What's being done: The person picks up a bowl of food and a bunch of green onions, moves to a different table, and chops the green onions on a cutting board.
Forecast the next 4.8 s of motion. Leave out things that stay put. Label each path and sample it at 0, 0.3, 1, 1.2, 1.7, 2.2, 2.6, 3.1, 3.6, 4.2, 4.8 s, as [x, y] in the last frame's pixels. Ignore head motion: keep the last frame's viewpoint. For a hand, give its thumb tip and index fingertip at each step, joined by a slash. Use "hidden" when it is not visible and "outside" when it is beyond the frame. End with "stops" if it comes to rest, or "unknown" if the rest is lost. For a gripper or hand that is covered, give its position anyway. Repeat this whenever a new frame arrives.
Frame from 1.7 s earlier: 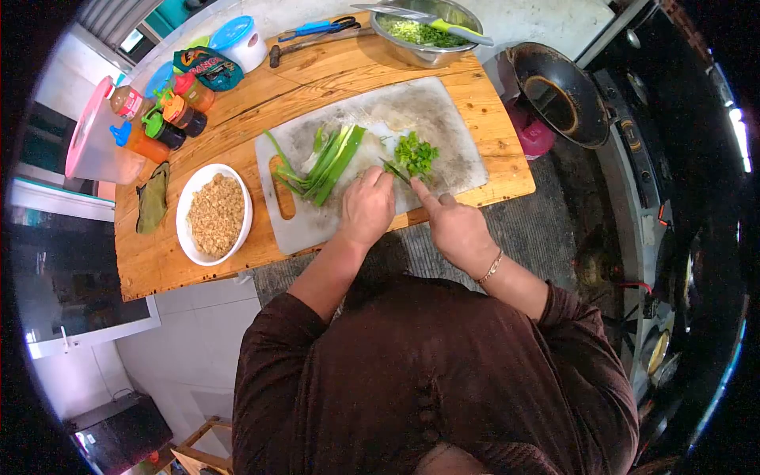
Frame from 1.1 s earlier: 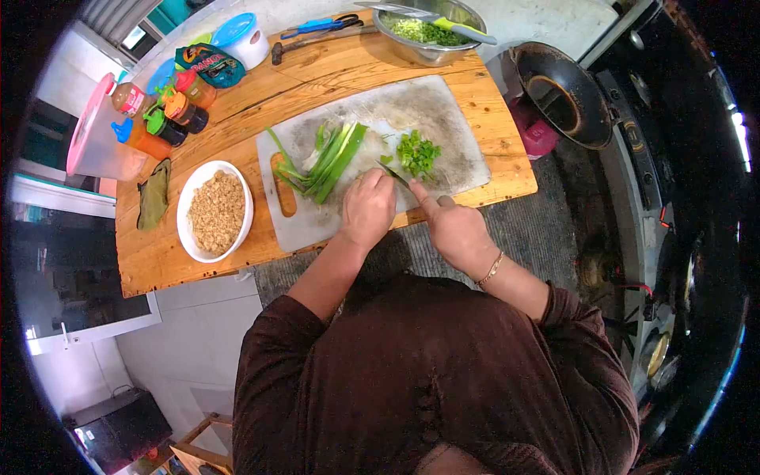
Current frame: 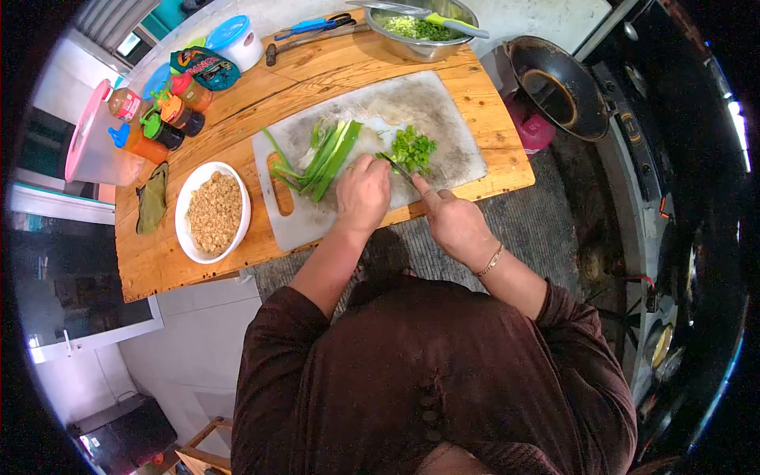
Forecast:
small kitchen knife: [401, 171] [398, 156] [400, 164] [396, 155] [394, 172] [392, 151] [384, 167] [379, 168] [383, 161] [375, 162] [371, 166]
left hand: [388, 173]/[386, 165] [386, 167]/[385, 161] [390, 163]/[389, 162] [391, 163]/[389, 162] [382, 180]/[385, 167] [369, 185]/[381, 174] [371, 183]/[381, 174] [367, 187]/[374, 175] [362, 189]/[367, 178] [362, 188]/[367, 182] [359, 194]/[369, 184]
right hand: [433, 211]/[419, 178] [431, 200]/[420, 169] [426, 212]/[420, 178] [419, 198]/[413, 168] [418, 219]/[412, 179] [411, 201]/[410, 162] [404, 217]/[399, 174] [401, 223]/[394, 178] [401, 210]/[401, 168] [394, 211]/[391, 167] [391, 212]/[392, 172]

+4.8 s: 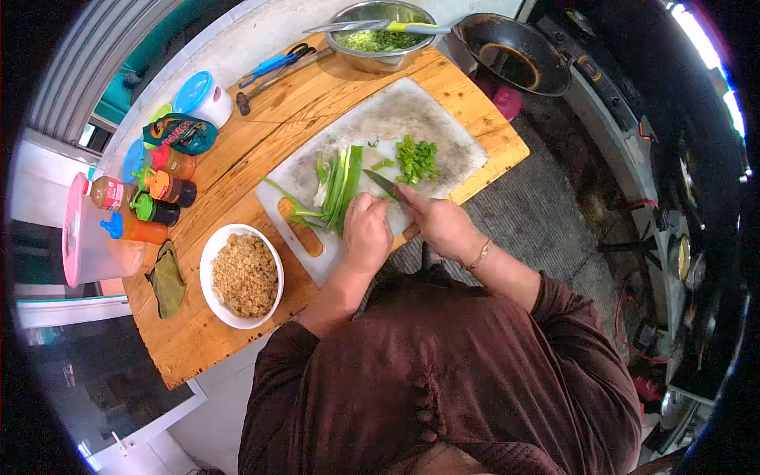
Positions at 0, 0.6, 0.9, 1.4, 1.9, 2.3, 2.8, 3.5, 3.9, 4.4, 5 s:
small kitchen knife: [385, 184] [387, 181] [393, 189] [385, 185] [379, 187] [385, 193] [385, 193] [384, 197] [398, 168] [392, 197] [397, 165]
left hand: [383, 214]/[389, 202] [392, 208]/[396, 198] [386, 205]/[391, 199] [384, 207]/[387, 201] [384, 206]/[386, 202] [384, 204]/[385, 202] [382, 205]/[382, 202] [380, 201]/[380, 195] [370, 176]/[355, 159] [357, 181]/[348, 157] [383, 184]/[372, 160]
right hand: [417, 220]/[405, 184] [421, 221]/[405, 183] [431, 230]/[414, 191] [418, 221]/[403, 186] [415, 230]/[400, 191] [422, 237]/[407, 199] [422, 229]/[404, 195] [422, 235]/[401, 200] [428, 202]/[417, 176] [429, 228]/[412, 198] [427, 201]/[416, 170]

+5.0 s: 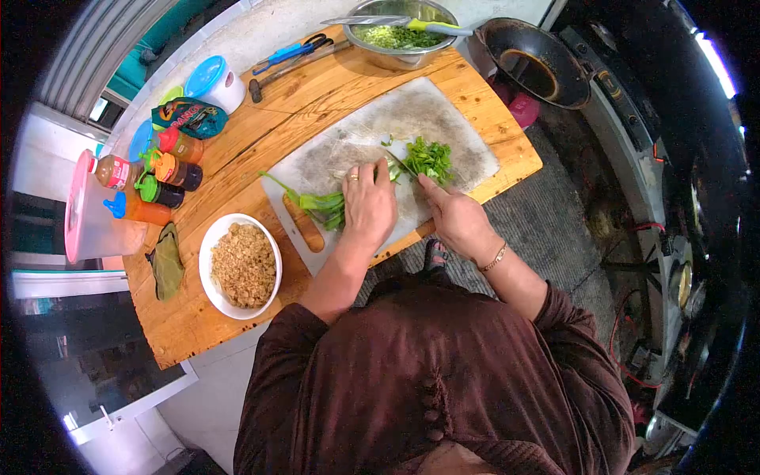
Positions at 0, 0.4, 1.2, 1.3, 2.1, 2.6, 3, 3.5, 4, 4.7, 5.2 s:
small kitchen knife: [406, 167] [408, 175] [396, 167] [399, 171] [392, 165] [408, 170] [391, 167] [410, 178] [394, 176] [404, 180] [385, 171]
bunch of green onions: [344, 198] [344, 203] [346, 199] [342, 200] [344, 202] [341, 202] [342, 203] [341, 206] [342, 210] [337, 216] [341, 218]
left hand: [391, 186]/[381, 160] [399, 191]/[388, 162] [395, 182]/[394, 177] [395, 181]/[394, 177] [393, 179]/[395, 175] [387, 182]/[389, 174] [393, 185]/[393, 179] [389, 188]/[394, 180] [387, 191]/[393, 180] stops
right hand: [434, 207]/[425, 174] [435, 216]/[426, 182] [427, 215]/[414, 177] [430, 217]/[416, 179] [427, 212]/[411, 171] [438, 218]/[426, 179] [421, 216]/[408, 175] [441, 228]/[428, 185] [424, 223]/[412, 183] [432, 225]/[422, 187] [415, 217]/[404, 180]

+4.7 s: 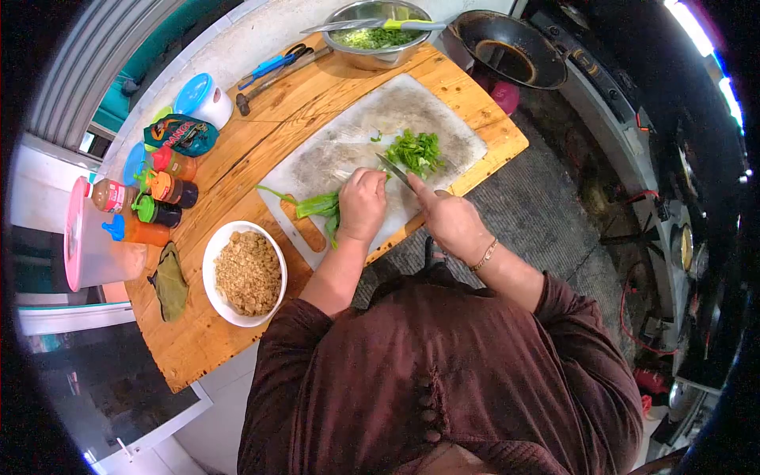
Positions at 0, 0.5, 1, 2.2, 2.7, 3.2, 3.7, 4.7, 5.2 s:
small kitchen knife: [397, 171] [378, 165] [392, 170] [410, 171] [410, 172] [411, 173] [413, 172] [409, 168] [401, 168]
bunch of green onions: [337, 204] [340, 204] [344, 206] [362, 204] [360, 207] stops
left hand: [382, 179]/[382, 178] [383, 182]/[384, 177] [385, 190]/[388, 179] [374, 180]/[372, 164] [404, 196]/[388, 174] [408, 186]/[398, 173] [405, 183]/[398, 179] stops
right hand: [429, 211]/[415, 176] [412, 205]/[397, 171] [428, 208]/[410, 172] [449, 205]/[426, 172] [445, 205]/[424, 175] [444, 204]/[422, 172] [457, 205]/[432, 173] [449, 198]/[425, 165] [439, 201]/[416, 170]

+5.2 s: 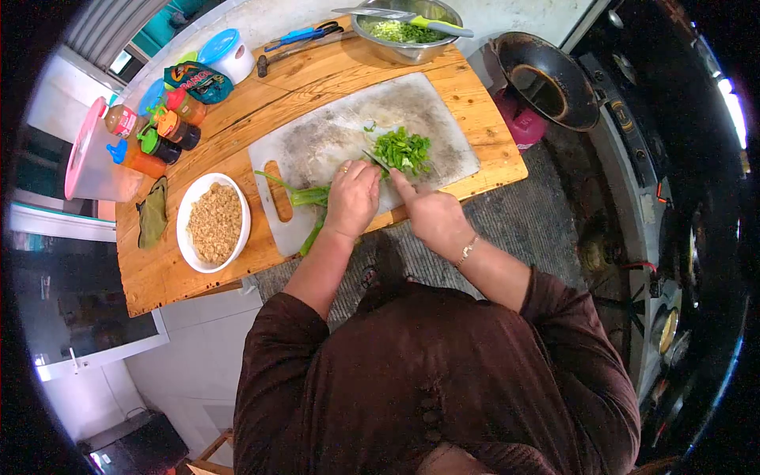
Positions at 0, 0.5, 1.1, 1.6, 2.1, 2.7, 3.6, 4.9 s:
small kitchen knife: [381, 163] [395, 178] [373, 160] [393, 175] [379, 171] [390, 183] [384, 165] [366, 159]
right hand: [411, 206]/[396, 169] [431, 216]/[412, 181] [405, 198]/[387, 162] [426, 210]/[409, 176] [415, 212]/[396, 177] [423, 221]/[404, 187] [420, 211]/[404, 171] [400, 199]/[380, 164]

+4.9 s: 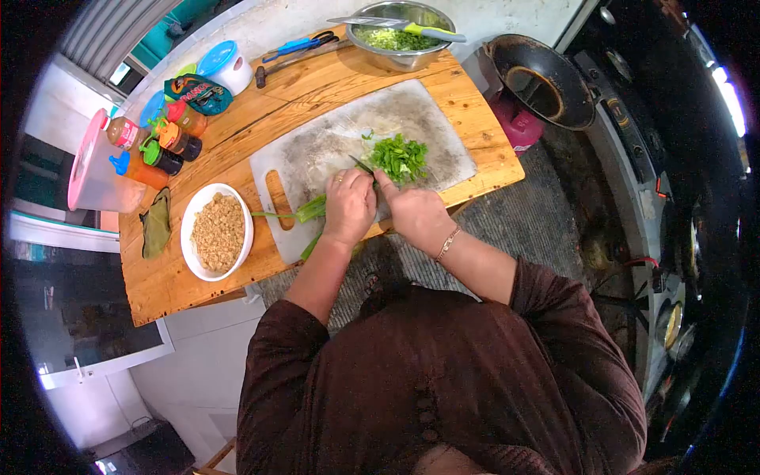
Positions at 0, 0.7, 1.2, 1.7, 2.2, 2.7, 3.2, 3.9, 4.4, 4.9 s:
small kitchen knife: [365, 166] [382, 177] [367, 172] [373, 182] [373, 182] [368, 179] [372, 188] [373, 176] [381, 187] [366, 174]
bunch of green onions: [329, 205] [328, 209] [325, 219] [322, 221] [319, 220] [308, 214] [307, 214] [307, 203] stops
right hand: [398, 205]/[378, 170] [421, 218]/[399, 181] [401, 210]/[382, 175] [413, 222]/[390, 189] [410, 216]/[390, 184] [404, 218]/[385, 184] [402, 228]/[387, 190] [397, 219]/[387, 183] [401, 226]/[396, 188] [386, 221]/[378, 182]

